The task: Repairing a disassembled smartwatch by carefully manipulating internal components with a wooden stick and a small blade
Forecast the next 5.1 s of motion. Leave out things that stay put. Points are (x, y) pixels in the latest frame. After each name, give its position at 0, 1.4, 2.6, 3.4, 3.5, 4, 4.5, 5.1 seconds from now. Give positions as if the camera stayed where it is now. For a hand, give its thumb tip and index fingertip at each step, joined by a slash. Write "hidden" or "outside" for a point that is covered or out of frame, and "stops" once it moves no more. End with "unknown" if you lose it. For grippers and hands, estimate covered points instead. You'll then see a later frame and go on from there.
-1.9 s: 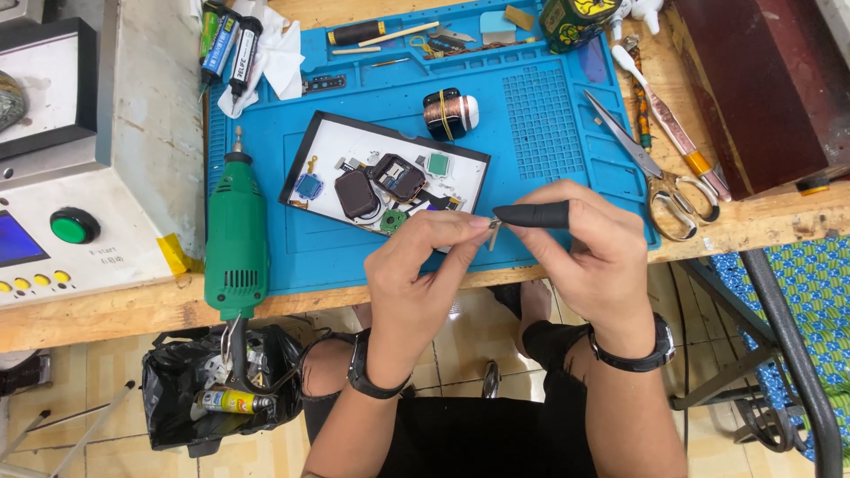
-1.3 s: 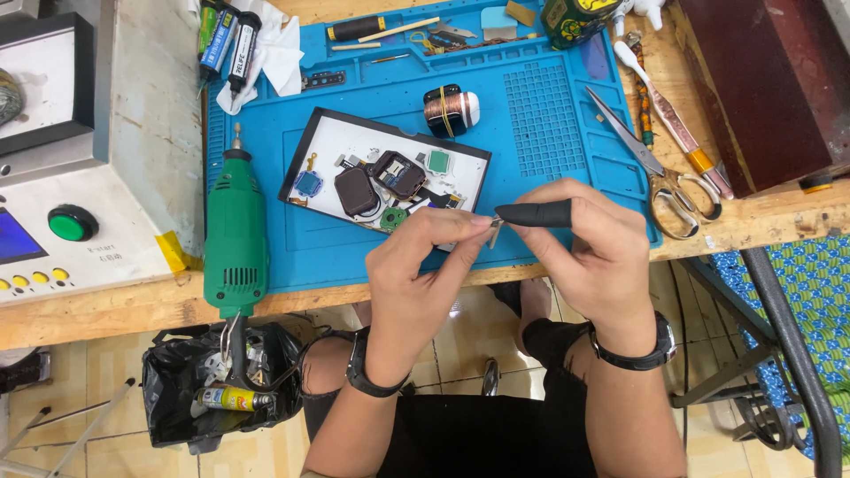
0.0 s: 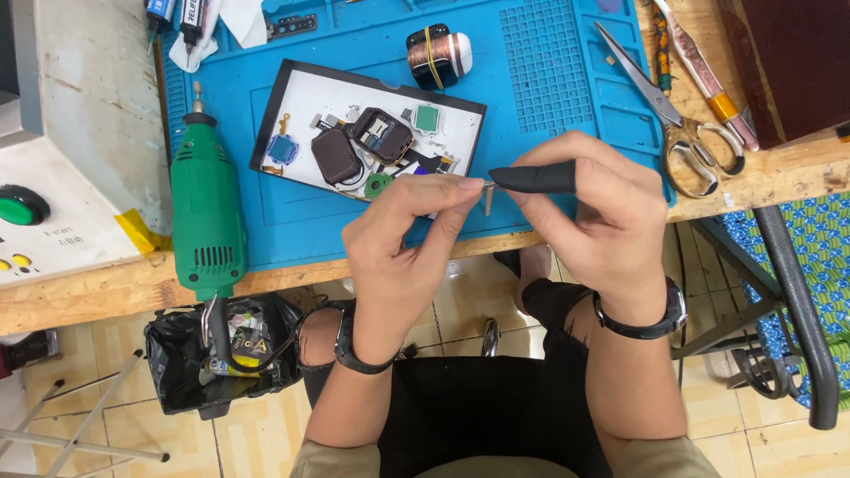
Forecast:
thin wooden stick: (487, 200) (491, 198) (492, 198) (488, 200) (488, 198) (487, 196) (484, 166) (456, 170)
small razor blade: (490, 185) (498, 186) (499, 185) (489, 185) (489, 183) (489, 182) (507, 175) (525, 186)
left hand: (467, 196)/(471, 195) (472, 197)/(478, 194) (473, 198)/(477, 195) (467, 197)/(470, 196) (466, 197)/(471, 195) (468, 198)/(472, 196) (457, 177)/(475, 155) (456, 186)/(453, 156)
right hand: (511, 180)/(523, 186) (516, 175)/(518, 176) (517, 176)/(521, 180) (511, 183)/(518, 188) (511, 182)/(519, 190) (511, 181)/(523, 188) (513, 167)/(528, 162) (511, 155)/(543, 164)

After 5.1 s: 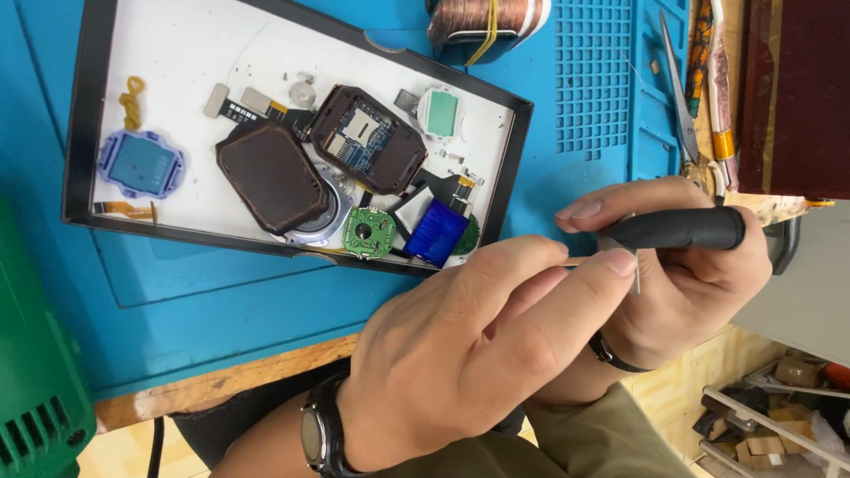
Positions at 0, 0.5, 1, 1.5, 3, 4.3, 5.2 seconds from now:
thin wooden stick: (578, 262) hidden hidden hidden hidden (624, 286) (622, 286)
small razor blade: (636, 271) (627, 262) (625, 255) (619, 235) hidden hidden hidden
left hand: (549, 267)/(610, 262) (554, 275)/(601, 257) (567, 271)/(603, 255) (553, 272)/(598, 245) (593, 296)/(613, 302) stops
right hand: (634, 231)/(646, 234) (626, 212)/(639, 227) (630, 223)/(643, 225) (619, 235)/(635, 229) (638, 275)/(634, 273) stops

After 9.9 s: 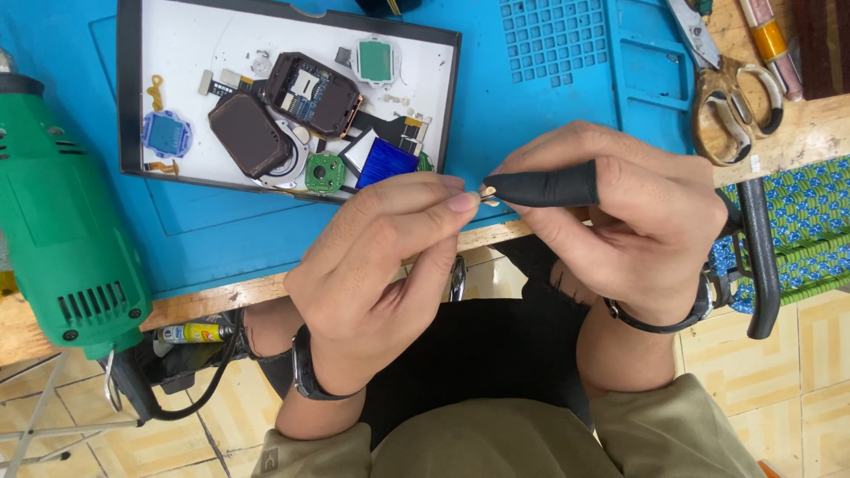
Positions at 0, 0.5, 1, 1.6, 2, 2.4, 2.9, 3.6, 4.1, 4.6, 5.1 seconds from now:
thin wooden stick: (487, 191) (486, 192) (486, 190) (484, 184) (484, 182) (485, 181) (485, 181) (485, 180) (484, 180) (476, 188) (468, 187)
thin wooden stick: (490, 202) (488, 203) (490, 200) (487, 196) (487, 193) (488, 193) (488, 192) (488, 192) (489, 193) (480, 201) (473, 200)
left hand: (458, 210)/(467, 205) (456, 212)/(465, 207) (456, 209)/(468, 207) (465, 204)/(465, 197) (457, 199)/(463, 192) (462, 200)/(466, 190) (462, 200)/(468, 193) (453, 198)/(465, 198) (449, 199)/(466, 198) (434, 211)/(461, 204) (427, 216)/(451, 205)
right hand: (512, 188)/(521, 188) (510, 189)/(524, 192) (514, 187)/(519, 191) (511, 195)/(565, 211) (518, 192)/(529, 185) (518, 189)/(527, 185) (513, 186)/(543, 196) (509, 190)/(560, 209) (506, 193)/(580, 224) (510, 192)/(516, 187) (497, 190)/(533, 198)

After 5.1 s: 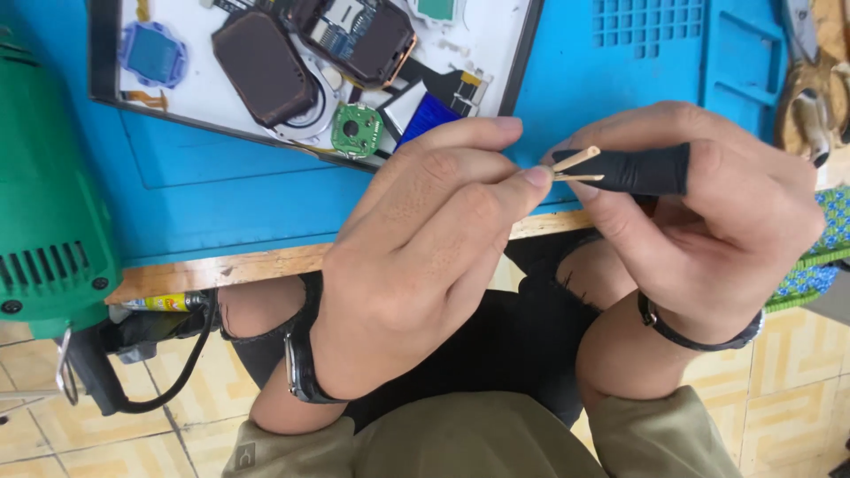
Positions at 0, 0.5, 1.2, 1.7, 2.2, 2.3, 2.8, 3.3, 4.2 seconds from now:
thin wooden stick: (578, 178) (584, 175) (573, 182) (568, 182) (567, 185) (567, 186) (568, 187) (564, 190) (537, 192)
left hand: (515, 192)/(541, 181) (520, 196)/(535, 188) (539, 190)/(549, 187) (540, 190)/(547, 187) (543, 190)/(548, 188) (542, 190)/(549, 187) (543, 188)/(548, 192) (536, 187)/(546, 194) (549, 180)/(550, 190)
right hand: (575, 171)/(613, 185) (579, 167)/(616, 180) (588, 177)/(615, 188) (585, 177)/(666, 223) (586, 178)/(661, 221) (582, 178)/(656, 219) (582, 182)/(656, 221) (581, 183)/(654, 220) (588, 160)/(621, 200)

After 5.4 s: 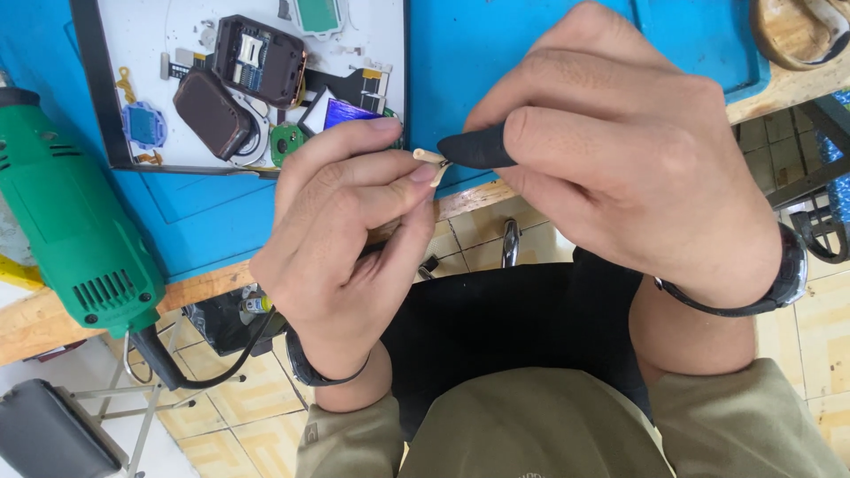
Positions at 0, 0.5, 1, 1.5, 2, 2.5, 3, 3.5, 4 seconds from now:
thin wooden stick: (428, 157) (427, 155) (403, 146) (378, 154) (349, 202) (289, 211) (304, 284) (364, 384) (404, 414)
thin wooden stick: (438, 175) (438, 175) (448, 115) stops
small razor blade: (444, 163) (444, 163) (442, 171) (439, 179) (501, 59) (498, 64) (485, 88) stops
left hand: (431, 169)/(427, 188) (431, 172)/(427, 191) (433, 169)/(437, 182) (424, 189)/(405, 206) (379, 196)/(335, 233) (310, 210)/(199, 234) (323, 284)/(267, 282) (378, 410)/(311, 424) (378, 442)/(349, 458)
right hand: (489, 126)/(515, 159) (494, 122)/(525, 164) (495, 116)/(523, 161) (478, 143)/(521, 167) (552, 38)/(592, 64) (542, 37)/(594, 83) (453, 328)/(464, 243) (428, 318)/(439, 292) (407, 303)/(406, 274)

